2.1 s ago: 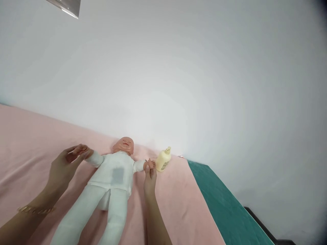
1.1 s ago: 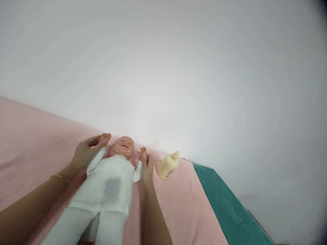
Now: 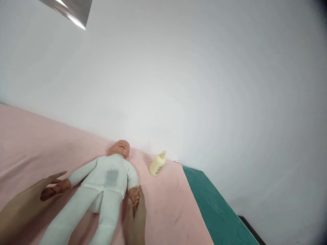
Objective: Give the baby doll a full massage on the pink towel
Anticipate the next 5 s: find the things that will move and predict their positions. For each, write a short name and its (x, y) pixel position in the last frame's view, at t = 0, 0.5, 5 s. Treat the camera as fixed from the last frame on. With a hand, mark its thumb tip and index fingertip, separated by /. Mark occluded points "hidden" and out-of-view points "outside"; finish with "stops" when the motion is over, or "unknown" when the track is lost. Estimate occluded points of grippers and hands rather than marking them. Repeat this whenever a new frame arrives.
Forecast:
right hand: (132, 197)/(139, 186) (146, 158)/(144, 157) (152, 176)/(154, 174)

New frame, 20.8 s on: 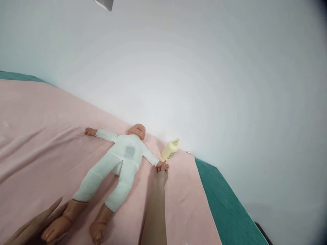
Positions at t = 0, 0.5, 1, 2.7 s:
right hand: (165, 162)/(163, 162) (160, 158)/(161, 155) (136, 161)/(134, 154) unknown

